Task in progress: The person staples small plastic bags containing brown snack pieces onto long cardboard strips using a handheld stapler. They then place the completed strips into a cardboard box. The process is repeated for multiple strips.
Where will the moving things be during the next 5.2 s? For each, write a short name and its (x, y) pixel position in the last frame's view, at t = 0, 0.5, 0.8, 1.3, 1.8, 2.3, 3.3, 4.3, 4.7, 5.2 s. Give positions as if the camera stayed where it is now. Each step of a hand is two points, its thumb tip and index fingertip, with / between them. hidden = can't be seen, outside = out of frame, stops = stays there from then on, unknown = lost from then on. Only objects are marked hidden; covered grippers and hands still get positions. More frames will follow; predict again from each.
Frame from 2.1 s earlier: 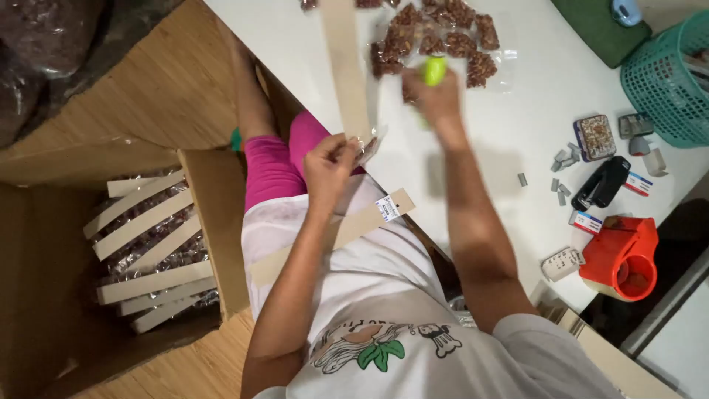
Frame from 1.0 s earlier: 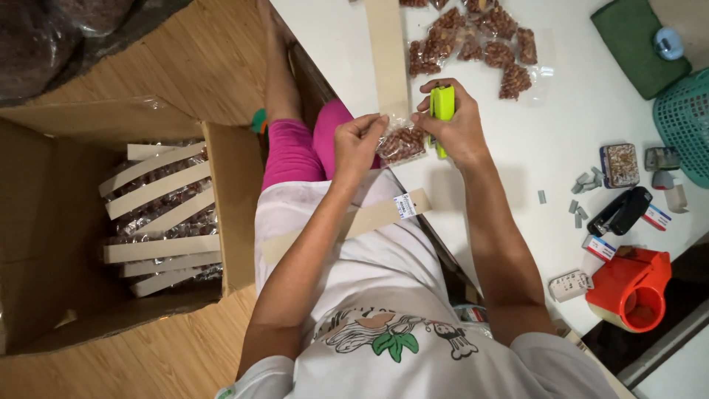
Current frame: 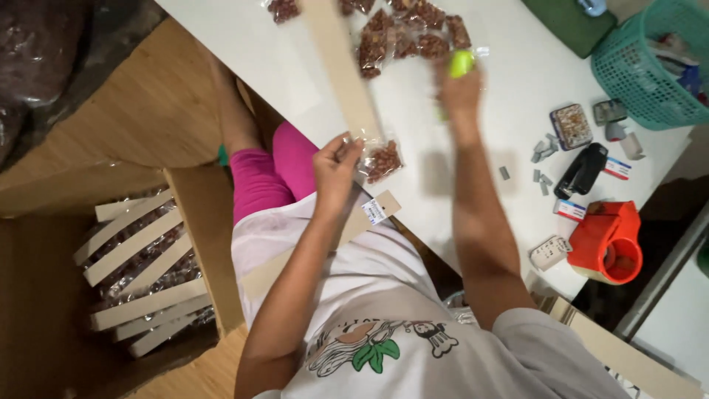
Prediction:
lime green stapler: (460, 67) (444, 95) (404, 103) (413, 84) (386, 41) (420, 87) (412, 75) (439, 60) (431, 46) (454, 87)
long cardboard strip with label: (339, 64) (340, 59) (354, 55) (392, 52) (321, 69) (328, 59) (349, 55) (329, 77) (327, 79) (338, 81)
small clear snack bag: (382, 161) (368, 159) (375, 166) (388, 164) (373, 172) (369, 168) (374, 173) (385, 180) stops
small clear snack bag: (423, 104) (398, 139) (372, 144) (388, 144) (364, 151) (360, 146) (371, 157) (376, 163) stops
small clear snack bag: hidden hidden hidden hidden (372, 55) (392, 127) (367, 134) stops
small clear snack bag: hidden hidden hidden hidden hidden hidden hidden (428, 47) (419, 67) (410, 110)
left hand: (362, 141)/(359, 133) (347, 124)/(346, 114) (355, 123)/(359, 118) (377, 122)/(381, 122) (342, 125)/(344, 123) (336, 116)/(337, 108) (351, 113)/(357, 111) (338, 118)/(338, 114) (337, 118)/(338, 114) (339, 114)/(341, 107)
right hand: (440, 55)/(448, 63) (416, 113)/(416, 96) (382, 114)/(383, 105) (417, 39)/(404, 51) (368, 54)/(386, 20) (396, 120)/(390, 105) (399, 52)/(395, 62) (439, 62)/(444, 36) (413, 43)/(435, 57) (428, 110)/(426, 96)

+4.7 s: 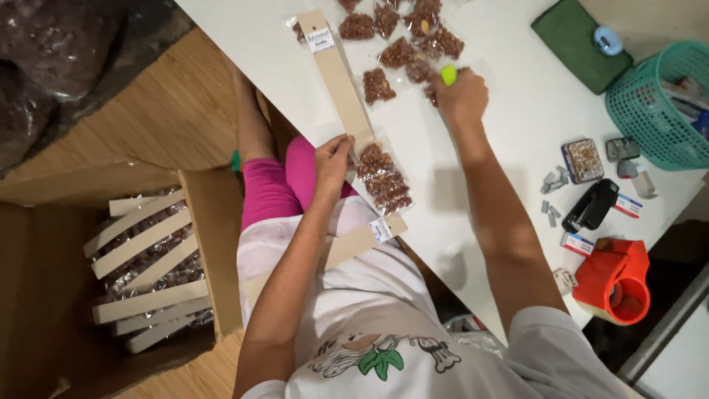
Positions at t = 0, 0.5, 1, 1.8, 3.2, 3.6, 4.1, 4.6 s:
lime green stapler: (449, 75) (468, 118) (415, 112) (423, 94) (414, 97) (422, 83) (410, 65) (460, 102)
long cardboard strip with label: (345, 100) (356, 102) (369, 98) (404, 94) (371, 103) (384, 100) (374, 101) (368, 118)
small clear snack bag: (394, 201) (395, 199) (396, 202) (393, 199) (398, 208) (399, 207) (405, 209) (409, 216)
small clear snack bag: (387, 184) (388, 183) (390, 187) (396, 185) (394, 194) (395, 193) (401, 194) (403, 202)
small clear snack bag: (376, 161) (378, 160) (387, 173) (398, 171) (389, 178) (393, 178) (396, 180) (397, 189)
small clear snack bag: (435, 94) (424, 137) (384, 151) (399, 154) (387, 164) (392, 166) (393, 166) (391, 177)
small clear snack bag: (464, 75) (464, 75) (464, 75) (464, 75) (384, 144) (397, 146) (398, 141) (383, 153)
small clear snack bag: hidden hidden hidden hidden hidden hidden (390, 81) (440, 98)
left hand: (352, 137)/(353, 134) (354, 134)/(356, 127) (372, 133)/(375, 130) (392, 129)/(396, 130) (365, 120)/(369, 120) (376, 124)/(383, 121) (367, 123)/(373, 125) (358, 125)/(360, 118)
right hand: (431, 72)/(451, 86) (441, 138)/(440, 125) (388, 126)/(392, 110) (428, 54)/(409, 63) (389, 114)/(391, 94) (434, 39)/(404, 68) (386, 52)/(399, 49) (447, 113)/(456, 94)

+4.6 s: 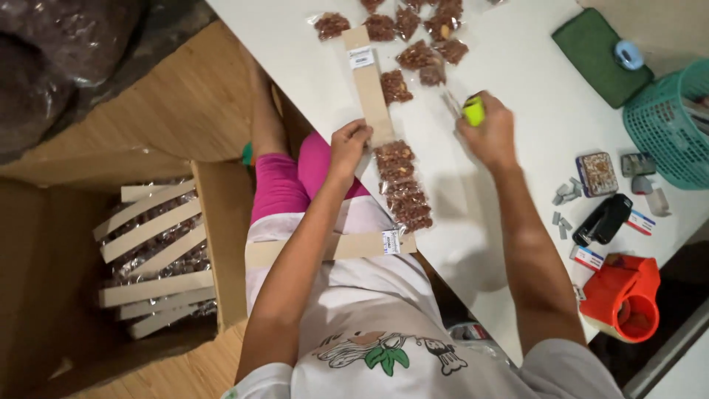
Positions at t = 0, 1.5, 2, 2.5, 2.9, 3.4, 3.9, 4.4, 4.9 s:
lime green stapler: (473, 111) (448, 53) (468, 97) (434, 105) (443, 78) (429, 83) (451, 85) (433, 120) (467, 84)
long cardboard strip with label: (380, 122) (377, 130) (380, 132) (392, 120) (400, 122) (403, 127) (386, 148) (394, 145) (408, 143)
small clear snack bag: (415, 222) (421, 230) (420, 232) (422, 233) (423, 233) (422, 238) (430, 247) stops
small clear snack bag: (410, 207) (414, 214) (414, 217) (417, 218) (418, 219) (417, 224) (424, 232) stops
small clear snack bag: (404, 194) (406, 201) (408, 204) (411, 205) (414, 205) (414, 209) (417, 217) stops
small clear snack bag: (400, 182) (400, 188) (403, 191) (407, 192) (411, 192) (412, 196) (411, 205) stops
small clear snack bag: (394, 158) (396, 173) (399, 176) (405, 177) (410, 177) (411, 181) (407, 191) (410, 190) (416, 190)
small clear snack bag: (453, 106) (389, 152) (391, 153) (402, 161) (409, 163) (409, 166) (401, 176) (406, 176) (413, 175)
small clear snack bag: (417, 57) (417, 58) (433, 132) (398, 140) (406, 143) (407, 147) (393, 158) (400, 160) (410, 160)
small clear snack bag: (432, 74) (432, 74) (432, 74) (432, 74) (437, 87) (442, 100) (446, 110) (394, 139) (408, 137)
left hand: (370, 129)/(372, 122) (366, 130)/(370, 139) (370, 127)/(372, 130) (382, 116)/(387, 116) (391, 117)/(395, 131) (395, 125)/(401, 122) (369, 128)/(370, 125) (369, 105)/(379, 118) (395, 114)/(400, 113)
right hand: (460, 122)/(470, 103) (431, 48)/(449, 48) (441, 112)/(440, 103) (405, 116)/(410, 95) (459, 31)/(432, 58) (431, 40)/(415, 58) (439, 116)/(445, 98) (404, 133)/(407, 123) (478, 42)/(453, 60)

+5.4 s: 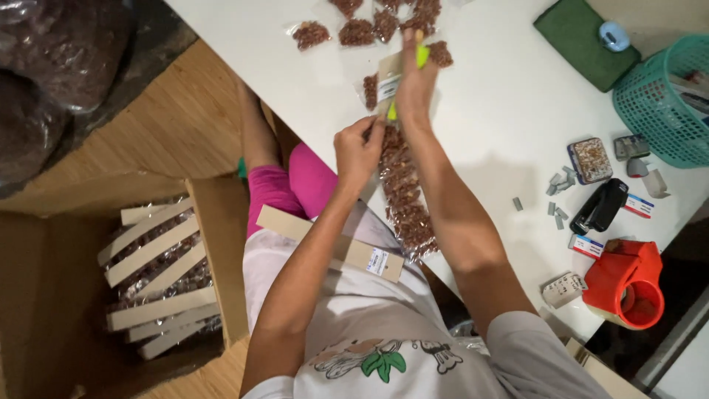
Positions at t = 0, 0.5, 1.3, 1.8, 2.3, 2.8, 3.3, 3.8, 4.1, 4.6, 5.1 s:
lime green stapler: (410, 78) (450, 65) (436, 73) (463, 72) (458, 104) (451, 144) (375, 76) (417, 132) (429, 124) (428, 119) (428, 92)
long cardboard strip with label: (393, 146) (383, 159) (405, 154) (424, 154) (173, 175) (160, 188) (150, 199) stops
long cardboard strip with label: (331, 243) (331, 243) (331, 243) (331, 243) (331, 243) (342, 245) (210, 124) (247, 96) (323, 76) (356, 68) (378, 75)
small clear snack bag: (394, 144) (376, 149) (402, 152) hidden hidden hidden hidden hidden hidden hidden hidden
small clear snack bag: (439, 53) (426, 87) (403, 133) (410, 143) hidden hidden hidden hidden hidden hidden hidden
small clear snack bag: (371, 91) (371, 91) (371, 91) (371, 91) (371, 91) (371, 91) (377, 99) (403, 109) (387, 157) stops
left hand: (381, 119)/(386, 122) (352, 125)/(355, 129) (388, 113)/(391, 107) (397, 130)/(402, 119) (33, 222)/(22, 258) (297, 230)/(298, 213) (201, 187)/(206, 182) (285, 154)/(271, 143) (336, 122)/(335, 119) (373, 132)/(371, 129) (380, 133)/(373, 154)
right hand: (410, 35)/(393, 64) (429, 85)/(447, 75) (449, 27)/(429, 53) (484, 37)/(487, 50) unknown

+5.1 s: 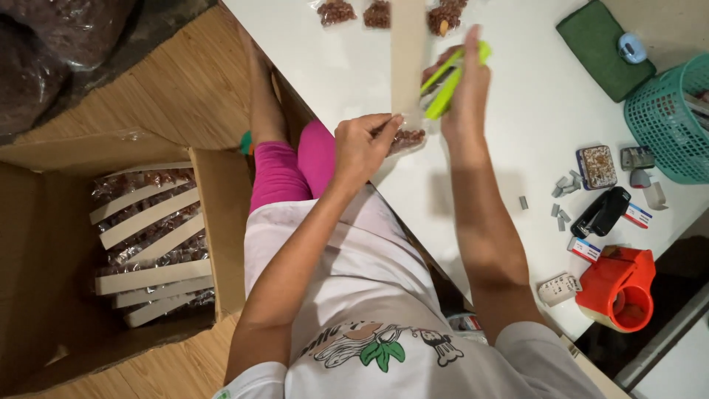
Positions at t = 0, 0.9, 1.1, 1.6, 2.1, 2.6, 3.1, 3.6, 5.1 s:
lime green stapler: (452, 81) (419, 69) (381, 11) outside (464, 81) (413, 78) (413, 106) (431, 98) (440, 131)
long cardboard strip with label: (408, 55) (400, 33) (293, 1) (203, 14) (315, 40) (336, 55) (359, 56) (373, 63) (382, 76)
small clear snack bag: (405, 139) (394, 111) (338, 103) (292, 102) (357, 141) (369, 146) (371, 146) (382, 155) (398, 181)
small clear snack bag: hidden hidden hidden hidden (408, 68) (397, 100) (385, 134) (383, 145) (397, 173)
small clear snack bag: hidden hidden hidden hidden (479, 150) (479, 150) (479, 150) (479, 150) (398, 160)
small clear snack bag: hidden hidden hidden hidden (508, 92) (509, 110) stops
small clear snack bag: hidden hidden hidden (389, 21) (441, 167) stops
left hand: (398, 118)/(388, 138) (386, 108)/(391, 109) (328, 103)/(330, 107) (276, 110)/(276, 105) (336, 134)/(335, 126) (351, 122)/(349, 114) (358, 119)/(364, 114) (371, 123)/(374, 121) (379, 132)/(381, 130)
right hand: (473, 32)/(443, 58) (420, 16)/(406, 37) (364, 22)/(367, 5) outside (446, 94)/(438, 74) (416, 87)/(408, 72) (388, 113)/(398, 117) (411, 87)/(409, 93) (411, 144)/(413, 130)

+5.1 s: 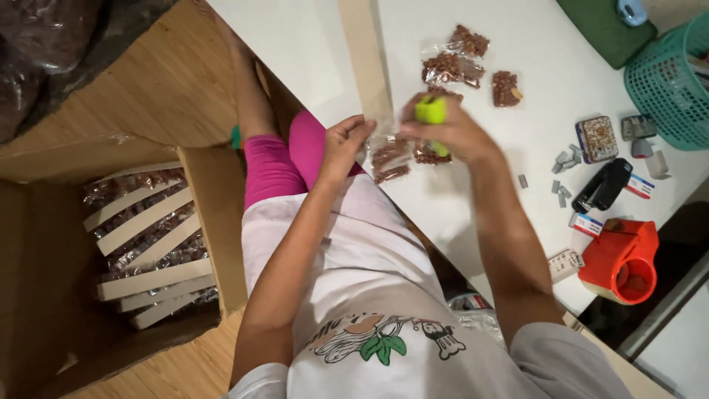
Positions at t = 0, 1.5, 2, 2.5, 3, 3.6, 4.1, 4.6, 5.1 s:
lime green stapler: (432, 116) (531, 77) (514, 92) (488, 130) (427, 87) (431, 82) (419, 83) (480, 63) (428, 101)
long cardboard strip with label: (367, 61) (352, 61) (355, 65) (351, 69) (384, 60) (409, 64) (395, 66) (366, 69) (370, 66)
small clear snack bag: (391, 172) (397, 176) (400, 176) (400, 180) (403, 181) stops
small clear snack bag: (390, 162) (393, 162) (395, 162) (396, 166) (402, 166) stops
small clear snack bag: (390, 150) (387, 144) (391, 144) (390, 147) (403, 152) (409, 157) (406, 161) (398, 158) (399, 158)
small clear snack bag: (506, 89) (502, 89) (488, 92) (472, 113) (400, 133) (409, 140) (403, 142) (394, 136) (394, 146)
small clear snack bag: (441, 69) (441, 69) (441, 69) (441, 69) (441, 69) (441, 69) (441, 69) (436, 76) (390, 124)
left hand: (368, 121)/(371, 117) (367, 124)/(370, 124) (365, 121)/(368, 119) (362, 121)/(365, 118) (376, 118)/(381, 114) (390, 120)/(399, 129) (387, 118)/(382, 138) (371, 113)/(372, 110) (369, 108)/(377, 112)
right hand: (402, 132)/(404, 117) (503, 80)/(525, 79) (490, 104)/(508, 100) (477, 137)/(489, 118) (403, 110)/(408, 92) (441, 36)/(451, 64) (418, 41)/(412, 69) (445, 75)/(454, 68) (408, 112)/(409, 107)

